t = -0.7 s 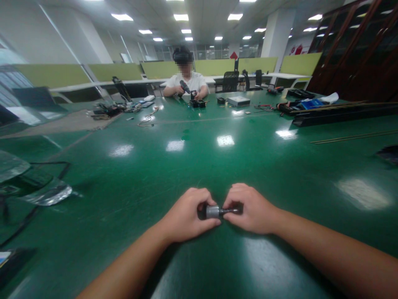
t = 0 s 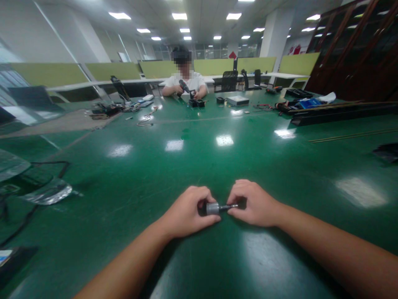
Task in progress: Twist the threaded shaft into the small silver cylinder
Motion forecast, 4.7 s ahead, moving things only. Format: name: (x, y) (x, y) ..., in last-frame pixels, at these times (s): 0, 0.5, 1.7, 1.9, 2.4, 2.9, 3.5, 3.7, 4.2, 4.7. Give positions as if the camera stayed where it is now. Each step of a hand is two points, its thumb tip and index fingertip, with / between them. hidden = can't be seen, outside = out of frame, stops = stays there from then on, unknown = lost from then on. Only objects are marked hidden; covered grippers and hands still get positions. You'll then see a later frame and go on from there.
right hand: (231, 212)/(232, 209) (234, 211)/(235, 210) (241, 210)/(242, 208) (242, 210)/(242, 208) (243, 209)/(243, 207) (227, 212)/(228, 210) (225, 210)/(222, 208) (225, 210)/(222, 208) (226, 211)/(224, 209) (227, 212)/(227, 209)

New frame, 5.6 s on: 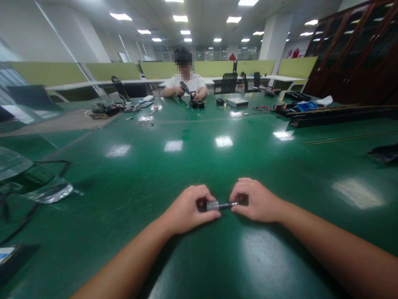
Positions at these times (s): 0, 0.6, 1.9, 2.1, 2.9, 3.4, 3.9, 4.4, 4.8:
right hand: (233, 209)/(234, 207) (238, 208)/(237, 206) (236, 207)/(237, 205) (223, 208)/(222, 205) (224, 207)/(223, 203) (224, 208)/(222, 205) (224, 209)/(223, 206) (226, 209)/(225, 207) (231, 209)/(230, 206)

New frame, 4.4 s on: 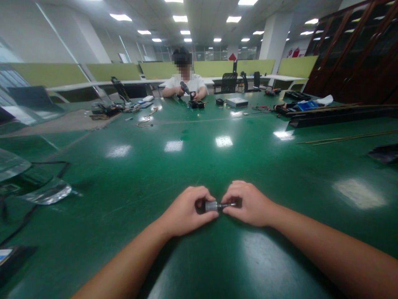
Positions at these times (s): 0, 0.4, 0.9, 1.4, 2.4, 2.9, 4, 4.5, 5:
right hand: (225, 211)/(224, 208) (230, 210)/(229, 207) (234, 209)/(232, 207) (237, 208)/(235, 206) (243, 204)/(241, 203) (230, 204)/(232, 206) (228, 207)/(220, 200) (223, 206)/(220, 202) (222, 207)/(221, 204)

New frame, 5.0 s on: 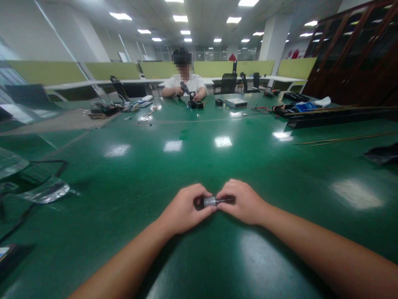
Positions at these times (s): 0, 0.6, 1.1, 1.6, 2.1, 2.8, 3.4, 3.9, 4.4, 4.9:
right hand: (219, 206)/(218, 203) (220, 207)/(219, 204) (222, 207)/(222, 205) (226, 206)/(225, 204) (228, 206)/(227, 203) (233, 205)/(232, 203) (234, 204)/(233, 202) (236, 203)/(235, 202) (235, 204)/(234, 202) (218, 207)/(217, 205)

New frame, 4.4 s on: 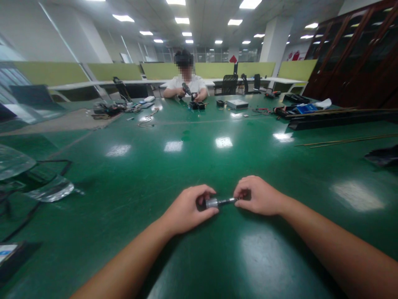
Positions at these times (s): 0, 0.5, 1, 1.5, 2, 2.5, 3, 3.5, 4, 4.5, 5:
right hand: (238, 204)/(236, 202) (221, 207)/(220, 205) (221, 207)/(219, 204) (222, 209)/(221, 207) (223, 210)/(222, 208) (225, 210)/(224, 209) (229, 210)/(228, 207) (234, 208)/(233, 207) (236, 208)/(235, 207) (239, 206)/(238, 205) (241, 205)/(240, 204)

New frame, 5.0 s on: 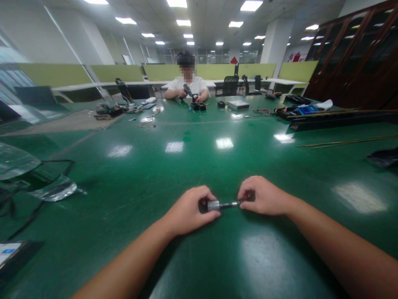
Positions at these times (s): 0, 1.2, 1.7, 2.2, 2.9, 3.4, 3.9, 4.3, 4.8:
right hand: (243, 205)/(241, 204) (227, 209)/(225, 206) (229, 209)/(226, 206) (230, 209)/(228, 207) (234, 208)/(232, 207) (236, 207)/(234, 206) (240, 207)/(237, 205) (243, 207)/(240, 205) (247, 207)/(244, 204)

